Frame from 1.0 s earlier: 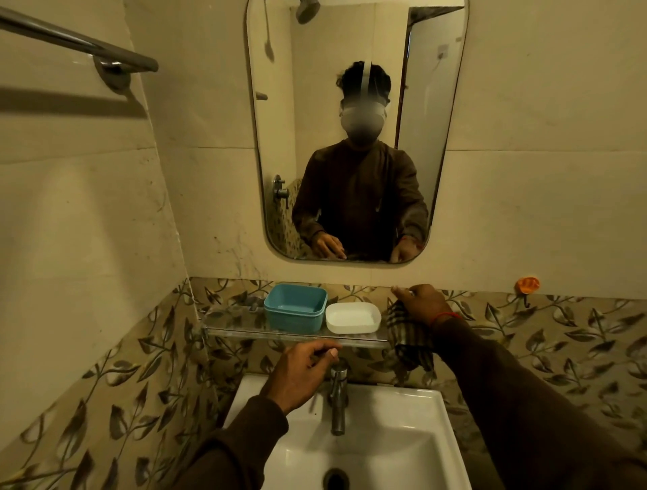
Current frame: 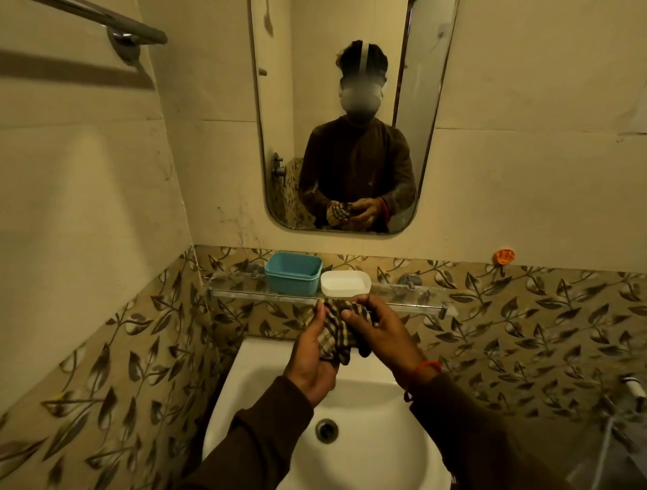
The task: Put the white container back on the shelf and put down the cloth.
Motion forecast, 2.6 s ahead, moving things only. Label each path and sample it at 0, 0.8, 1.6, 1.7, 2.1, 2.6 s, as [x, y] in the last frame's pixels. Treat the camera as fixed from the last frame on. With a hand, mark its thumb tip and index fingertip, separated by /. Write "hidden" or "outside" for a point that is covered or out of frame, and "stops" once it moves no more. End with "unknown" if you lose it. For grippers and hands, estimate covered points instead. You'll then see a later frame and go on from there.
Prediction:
checkered cloth: [341, 329] [334, 349] [262, 332] [255, 320] [227, 261] [236, 268]
left hand: [325, 308]/[347, 309] [313, 342]/[315, 339] [259, 330]/[257, 331] [252, 318]/[249, 319] [226, 256]/[219, 260] [233, 258]/[219, 260]
right hand: [345, 311]/[346, 305] [343, 329]/[336, 330] [300, 341]/[297, 346] [299, 339]/[296, 345] [305, 339]/[299, 345] [314, 358]/[310, 365]

